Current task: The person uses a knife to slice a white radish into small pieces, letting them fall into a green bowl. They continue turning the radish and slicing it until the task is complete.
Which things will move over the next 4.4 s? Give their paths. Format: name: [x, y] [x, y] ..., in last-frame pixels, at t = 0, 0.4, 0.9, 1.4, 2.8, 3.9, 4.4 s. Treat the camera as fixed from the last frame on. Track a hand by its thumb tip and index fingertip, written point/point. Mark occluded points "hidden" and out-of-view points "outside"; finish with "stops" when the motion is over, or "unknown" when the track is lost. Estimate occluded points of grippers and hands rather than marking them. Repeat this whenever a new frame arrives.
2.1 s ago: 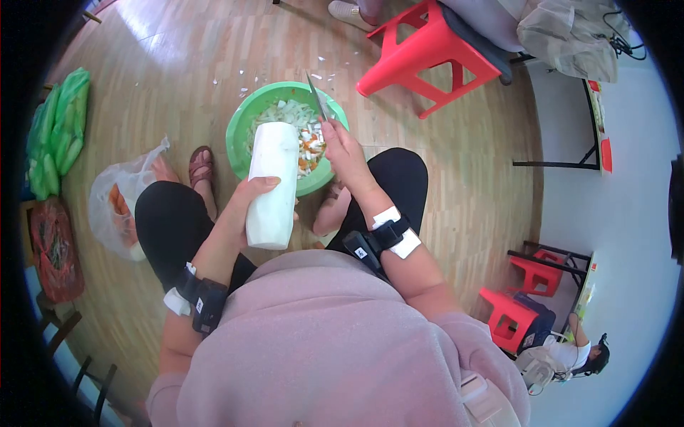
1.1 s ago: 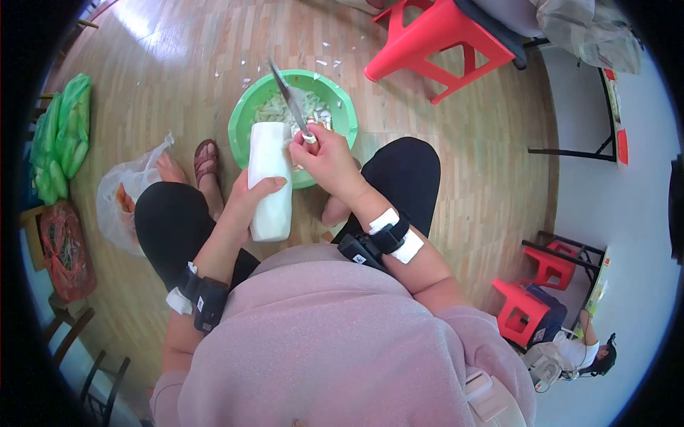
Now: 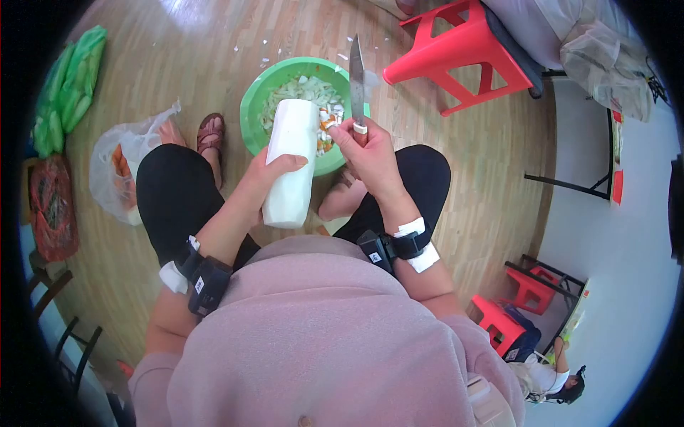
peeled white radish: [291, 163] [293, 165] [292, 163] [297, 166] [305, 168] [296, 174] [296, 175]
kitchen knife: [357, 94] [319, 102] [355, 93] [357, 92] [339, 105] [321, 141] [311, 156]
left hand: [303, 161]/[301, 151] [306, 163]/[302, 152] [298, 159]/[304, 153] [300, 166]/[305, 158] [320, 190]/[301, 140] [317, 199]/[305, 146] [313, 199]/[298, 149]
right hand: [332, 132]/[338, 133] [322, 144]/[329, 140] [337, 132]/[340, 133] [338, 127]/[344, 128] [343, 130]/[349, 133] [348, 174]/[354, 171] [346, 183]/[357, 176]

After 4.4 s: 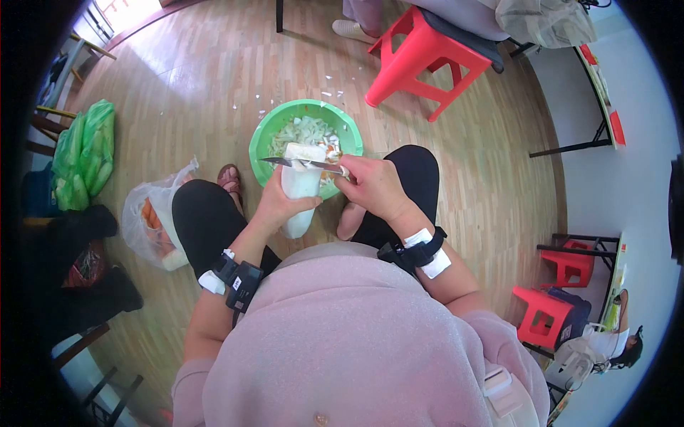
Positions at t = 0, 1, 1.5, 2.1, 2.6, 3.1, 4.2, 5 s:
kitchen knife: [307, 164] [307, 163] [331, 154] [311, 169] [318, 156] [313, 172] hidden [303, 160]

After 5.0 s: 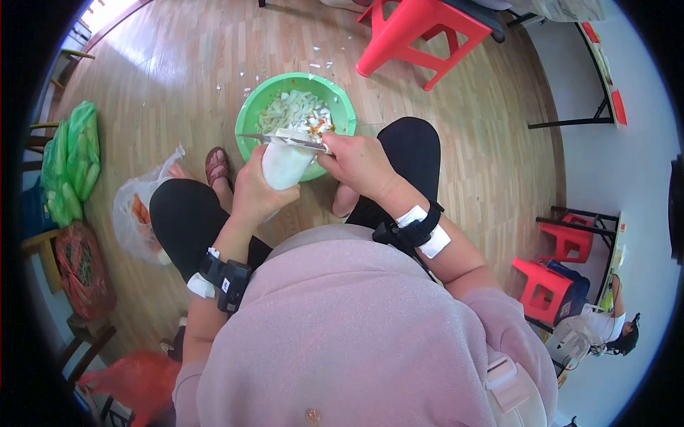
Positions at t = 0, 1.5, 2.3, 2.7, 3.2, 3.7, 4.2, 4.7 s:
kitchen knife: [286, 141] [272, 151] [270, 152] [279, 145] [294, 129] [272, 159] [314, 116] [316, 126]
right hand: [320, 157]/[331, 152] [312, 160]/[318, 149] [309, 158]/[316, 149] [307, 153]/[318, 144] [315, 144]/[325, 141] [309, 158]/[316, 150] [332, 136]/[342, 134] [323, 143]/[334, 144]

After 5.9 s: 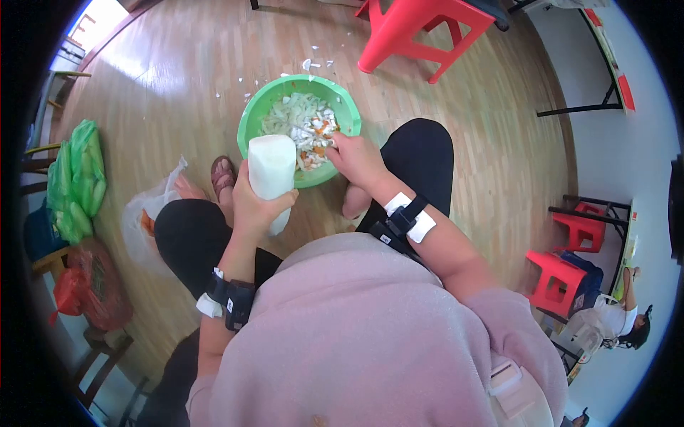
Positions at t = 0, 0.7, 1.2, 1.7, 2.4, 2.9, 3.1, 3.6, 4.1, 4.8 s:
peeled white radish: [273, 176] [275, 175] [284, 176] [292, 184] [287, 177] [288, 177] [284, 175] [282, 176] [280, 171] [279, 169]
kitchen knife: [318, 135] [284, 146] [280, 162] [305, 140] [280, 169] [282, 163] [288, 157] [279, 165] [295, 150] [308, 143]
left hand: [296, 194]/[267, 158] [297, 194]/[270, 156] [300, 200]/[277, 159] [306, 208]/[288, 162] [299, 199]/[281, 156] [297, 196]/[276, 156] [294, 194]/[271, 156] [291, 194]/[264, 157] [291, 189]/[264, 155] [291, 186]/[261, 152]
right hand: [330, 154]/[340, 152] [317, 155]/[328, 147] [318, 161]/[328, 157] [335, 153]/[345, 147] [319, 174]/[333, 165] [325, 172]/[336, 163] [325, 173]/[337, 164] [322, 177]/[333, 168] [325, 164]/[336, 158] [330, 162]/[343, 156]

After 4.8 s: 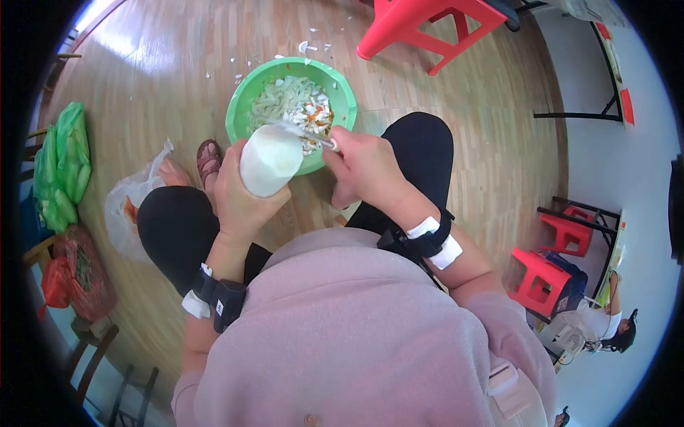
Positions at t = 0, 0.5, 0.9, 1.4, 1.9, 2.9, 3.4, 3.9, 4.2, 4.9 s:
peeled white radish: [270, 161] [270, 164] [273, 164] [248, 163] [266, 163] [290, 184] [278, 180] [278, 182] [271, 182] [267, 182]
kitchen knife: [303, 133] [294, 132] [283, 131] [318, 123] [317, 113] [314, 79] [273, 162] [273, 161] [279, 149] [274, 152]
left hand: [283, 180]/[251, 142] [281, 181]/[252, 143] [280, 183]/[253, 145] [272, 174]/[235, 136] [295, 198]/[249, 137] [311, 210]/[307, 163] [296, 202]/[289, 163] [298, 203]/[289, 166] [291, 197]/[280, 164] [289, 202]/[276, 165]
right hand: [326, 155]/[341, 149] [327, 153]/[340, 148] [320, 154]/[331, 148] [322, 147]/[326, 162] [317, 143]/[297, 160] [317, 134]/[313, 115] [318, 180]/[323, 161] [319, 178]/[320, 161] [318, 166]/[331, 158] [311, 172]/[318, 164]

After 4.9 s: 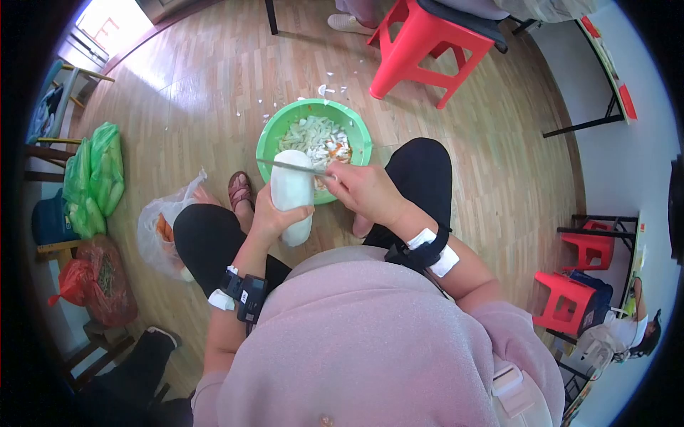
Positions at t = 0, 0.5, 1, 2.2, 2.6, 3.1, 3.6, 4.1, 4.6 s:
kitchen knife: [298, 168] [327, 159] [293, 189] [300, 176] [298, 179] [302, 168] [318, 154] [293, 186] [307, 165]
right hand: [328, 183]/[333, 178] [346, 173]/[357, 173] [327, 195]/[335, 186] [330, 186]/[340, 181] [330, 190]/[339, 184] [328, 181]/[336, 175] [340, 173]/[348, 171] [331, 189]/[339, 181] [335, 179]/[346, 174]

